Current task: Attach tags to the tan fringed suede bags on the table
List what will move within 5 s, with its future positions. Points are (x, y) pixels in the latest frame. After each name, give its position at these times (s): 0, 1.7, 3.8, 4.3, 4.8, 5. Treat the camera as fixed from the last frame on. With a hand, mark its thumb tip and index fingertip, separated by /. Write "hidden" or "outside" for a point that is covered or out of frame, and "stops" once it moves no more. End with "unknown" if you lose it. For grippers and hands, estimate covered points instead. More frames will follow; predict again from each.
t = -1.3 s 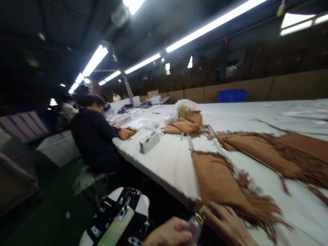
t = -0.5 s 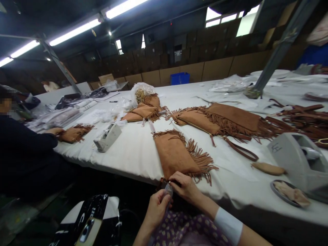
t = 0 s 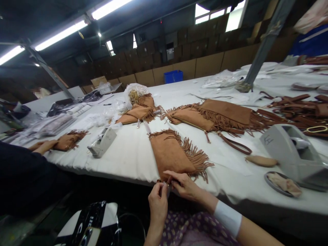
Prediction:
translucent white paper tag: (166, 190) (159, 185) hidden hidden (168, 194) (167, 193)
left hand: (166, 184)/(167, 188) (161, 188)/(161, 185) unknown
right hand: (173, 182)/(164, 173) (160, 184)/(161, 190) outside outside (327, 199)/(321, 204) (231, 196)/(230, 202)

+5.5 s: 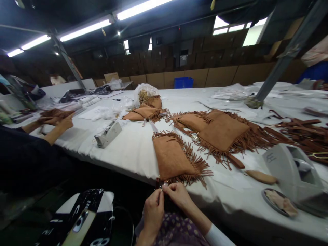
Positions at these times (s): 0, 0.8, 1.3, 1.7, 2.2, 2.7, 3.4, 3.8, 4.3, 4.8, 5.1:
tan fringed suede bag: (172, 158) (172, 157) (173, 160) (174, 162) (174, 162) (174, 161) (178, 161) (176, 162) (177, 160) stops
translucent white paper tag: (163, 187) (164, 188) (165, 190) (168, 192) (174, 202) (182, 203) (190, 210) (198, 198) stops
left hand: (162, 192)/(167, 192) (164, 187)/(165, 189) (165, 189)/(166, 193) (169, 192)/(169, 202) (166, 190)/(162, 186) (163, 199)/(164, 202) (182, 190)/(187, 183) (186, 185)/(186, 184) (195, 181)/(192, 179) stops
right hand: (163, 185)/(167, 196) (167, 188)/(170, 184) (173, 186)/(174, 195) (167, 190)/(165, 197) (172, 192)/(172, 200) (181, 197)/(181, 192) (189, 188)/(183, 187) (261, 193)/(254, 194) (286, 201)/(288, 205) (250, 186)/(243, 186) (245, 182)/(245, 191)

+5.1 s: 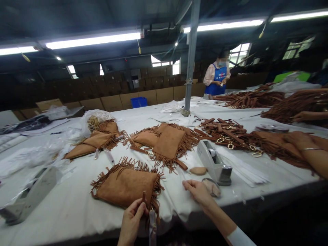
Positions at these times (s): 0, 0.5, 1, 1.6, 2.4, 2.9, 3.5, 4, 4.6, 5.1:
tan fringed suede bag: (128, 187) (128, 187) (126, 186) (123, 187) (126, 189) (125, 193) (125, 194) (125, 193) (123, 194) (123, 192)
translucent white paper tag: (184, 179) (176, 176) (153, 183) (146, 189) (135, 245) outside outside outside outside outside
left hand: (145, 202)/(148, 200) (147, 202)/(149, 200) (147, 203)/(150, 200) (145, 204)/(144, 200) (130, 224)/(142, 234) (130, 245)/outside (133, 236)/(135, 241) outside (124, 240)/outside (127, 241)/(135, 239)
right hand: (183, 181)/(186, 188) (176, 180)/(177, 182) (152, 187)/(155, 191) (145, 197)/(145, 200) (146, 221)/(136, 218) (141, 226)/(134, 219) (141, 225)/(135, 220) (141, 229)/(133, 221) (134, 241)/(129, 236) (133, 233)/(132, 235)

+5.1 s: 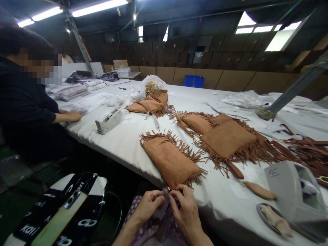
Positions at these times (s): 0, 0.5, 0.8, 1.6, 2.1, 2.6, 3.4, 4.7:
translucent white paper tag: (162, 204) (163, 200) (162, 201) (165, 197) (166, 196) (163, 200) (166, 197) hidden
left hand: (167, 196)/(169, 199) (169, 185)/(168, 188) (168, 184)/(166, 188) (168, 188)/(169, 193) (159, 202)/(169, 191) (158, 206)/(165, 201) (169, 195)/(166, 206) unknown
right hand: (172, 195)/(170, 195) (175, 190)/(173, 188) (170, 194)/(169, 205) (168, 188)/(168, 194) (169, 190)/(170, 195) (165, 189)/(167, 201) (167, 190)/(170, 204) outside

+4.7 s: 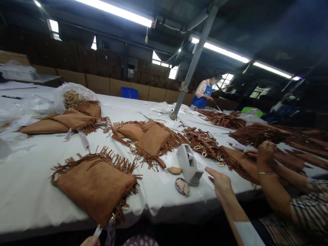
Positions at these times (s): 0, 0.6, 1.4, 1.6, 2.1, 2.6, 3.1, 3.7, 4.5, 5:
translucent white paper tag: hidden (99, 229) (95, 231) (95, 231) (97, 231) (96, 227) (97, 226) (98, 230) (96, 229) (89, 234)
right hand: (204, 168)/(205, 169) (201, 190)/(201, 194) (97, 224)/(104, 235) (98, 221)/(105, 232) (98, 221)/(109, 232) (95, 221)/(106, 231) (98, 220)/(103, 231) (102, 223)/(103, 237) (94, 236)/(105, 204) (111, 209)/(111, 198)

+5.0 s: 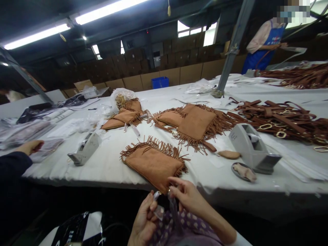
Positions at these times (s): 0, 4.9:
tan fringed suede bag: (154, 166) (123, 116)
translucent white paper tag: (173, 204) (129, 129)
translucent white paper tag: (157, 198) (124, 124)
right hand: (170, 184)/(167, 176) (219, 158)/(217, 161)

